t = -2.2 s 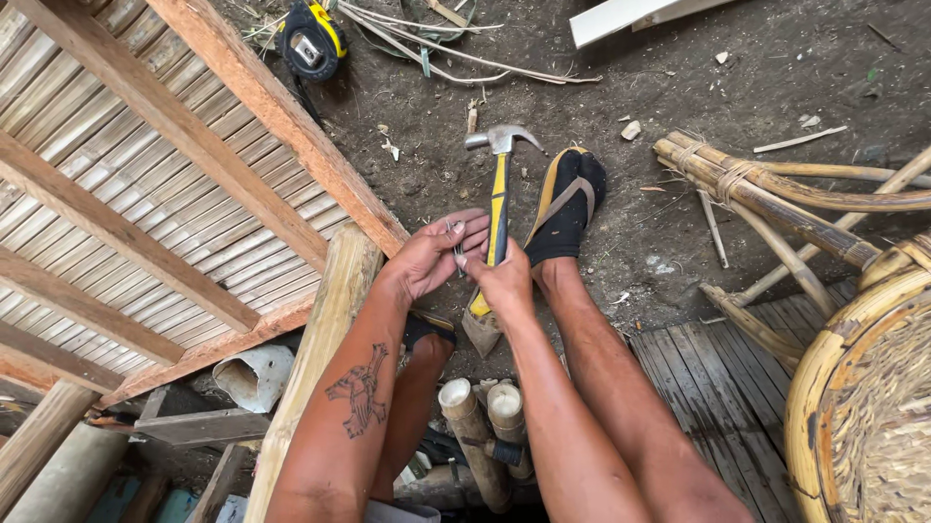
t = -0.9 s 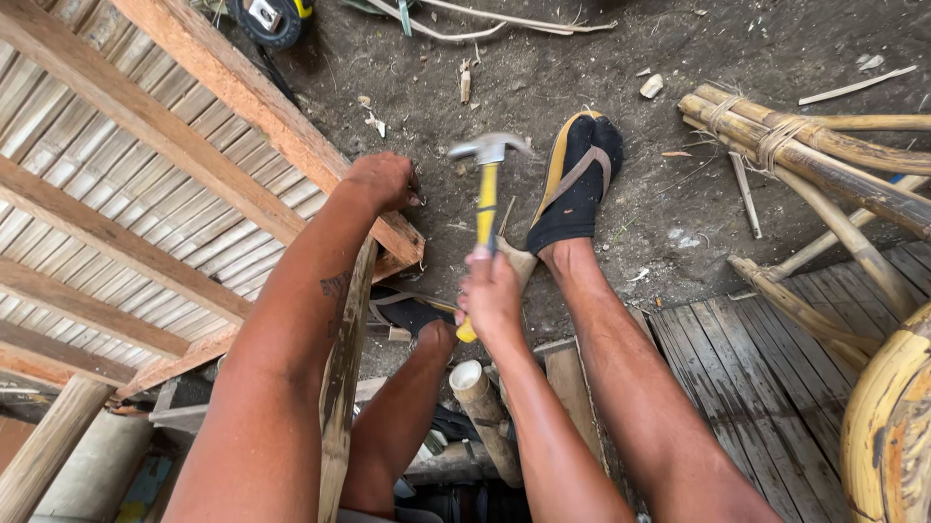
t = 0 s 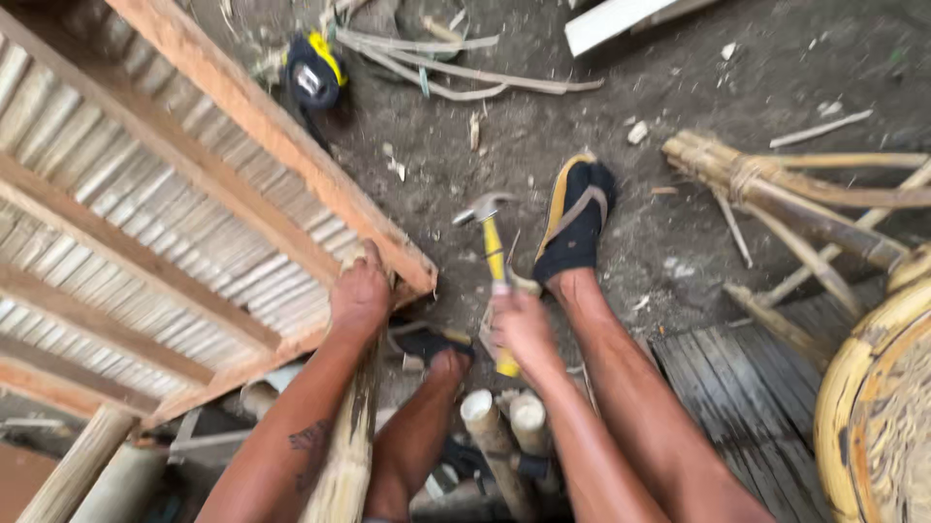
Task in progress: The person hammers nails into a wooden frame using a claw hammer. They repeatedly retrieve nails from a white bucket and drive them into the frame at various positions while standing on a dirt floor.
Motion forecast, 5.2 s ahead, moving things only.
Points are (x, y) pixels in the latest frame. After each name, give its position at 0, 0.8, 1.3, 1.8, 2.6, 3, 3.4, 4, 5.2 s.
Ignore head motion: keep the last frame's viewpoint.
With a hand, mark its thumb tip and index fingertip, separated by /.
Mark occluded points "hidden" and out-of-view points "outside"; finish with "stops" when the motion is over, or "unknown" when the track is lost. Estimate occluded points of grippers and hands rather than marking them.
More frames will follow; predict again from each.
claw hammer with yellow and black handle: (496, 269) (460, 298) (463, 283) (457, 278) outside hidden hidden hidden (377, 394)
bunch of metal nails: hidden hidden hidden hidden outside hidden hidden outside (428, 327)
left hand: (381, 279)/(357, 232) (381, 287)/(362, 259) (373, 276)/(358, 246) (372, 279)/(356, 245) outside unknown
right hand: (498, 298)/(495, 295) (475, 301)/(474, 319) (452, 298)/(451, 306) (466, 284)/(458, 297) outside unknown

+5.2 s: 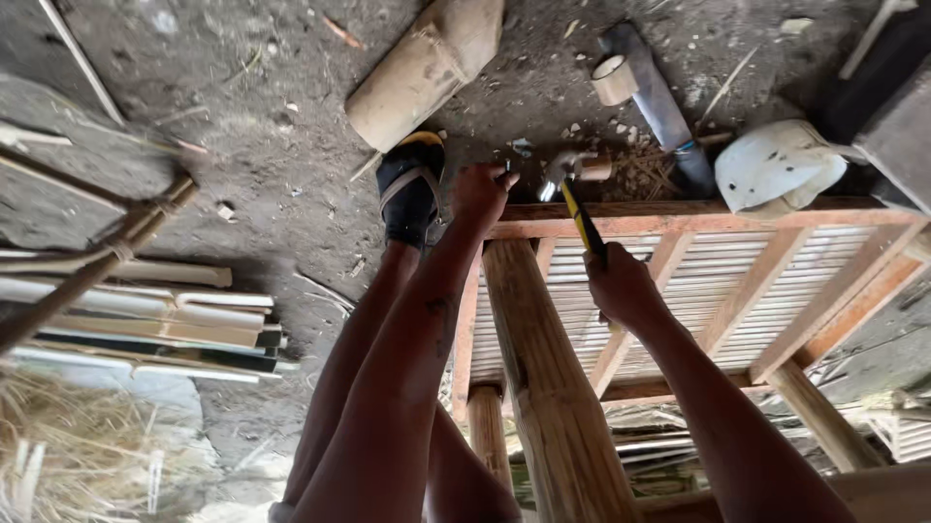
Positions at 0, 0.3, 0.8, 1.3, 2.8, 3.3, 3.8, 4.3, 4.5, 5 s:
claw hammer with yellow and black handle: (585, 228) (584, 212) (557, 203) (583, 166) (583, 171) (672, 182) (543, 256) (559, 209) (549, 246) (574, 184)
bunch of metal nails: (503, 179) (506, 199) (511, 196) (464, 198) hidden (454, 189) hidden hidden hidden hidden
single metal nail: (506, 167) (511, 188) (516, 187) (508, 209) (508, 209) hidden hidden hidden hidden hidden
left hand: (517, 174)/(505, 175) (517, 197)/(508, 199) (522, 198)/(516, 201) (460, 205)/(467, 190) (439, 200)/(430, 189) (453, 189)/(456, 205) (454, 204)/(452, 218) (460, 197)/(456, 209) (486, 199)/(476, 210) (519, 218)/(511, 218)
right hand: (586, 254)/(598, 271) (578, 239)/(589, 260) (571, 217)/(578, 233) (588, 193)/(596, 225) (587, 231)/(588, 226) (601, 228)/(593, 241) (555, 270)/(569, 292) (565, 249)/(568, 274) (558, 255)/(573, 278) (576, 215)/(586, 249)

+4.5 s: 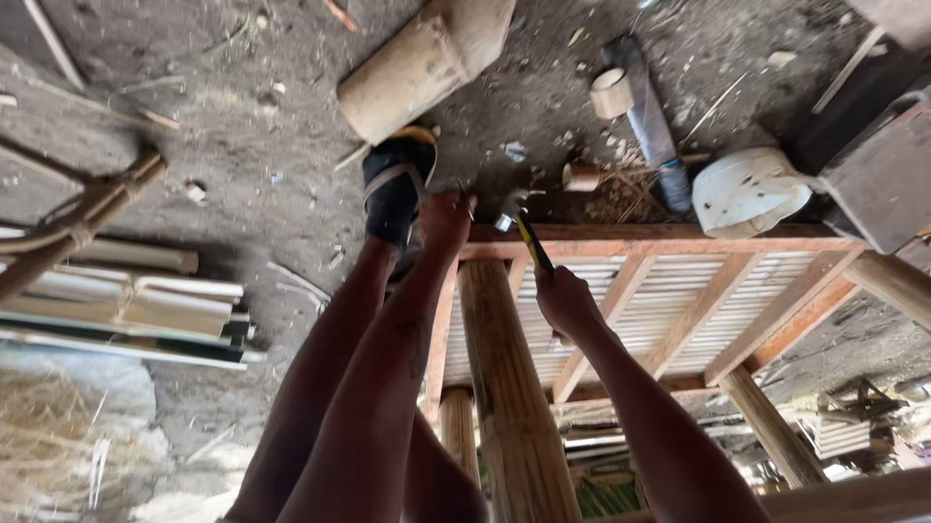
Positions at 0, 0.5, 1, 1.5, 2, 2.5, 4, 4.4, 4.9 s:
claw hammer with yellow and black handle: (535, 251) (569, 196) (568, 180) (567, 216) (637, 127) (542, 251) (535, 256) (520, 263) (739, 297)
left hand: (474, 198)/(463, 208) (505, 219)/(497, 218) (503, 220)/(497, 220) (441, 181)/(444, 177) (444, 186)/(447, 182) (420, 193)/(426, 195) (409, 179)/(417, 174) (423, 190)/(434, 187) (628, 222)/(628, 217)
right hand: (544, 261)/(556, 284) (569, 227)/(574, 260) (567, 191)/(571, 224) (564, 227)/(574, 250) (604, 195)/(597, 217) (555, 246)/(568, 268) (562, 257)/(560, 234) (528, 272)/(535, 288) (727, 333)/(698, 336)

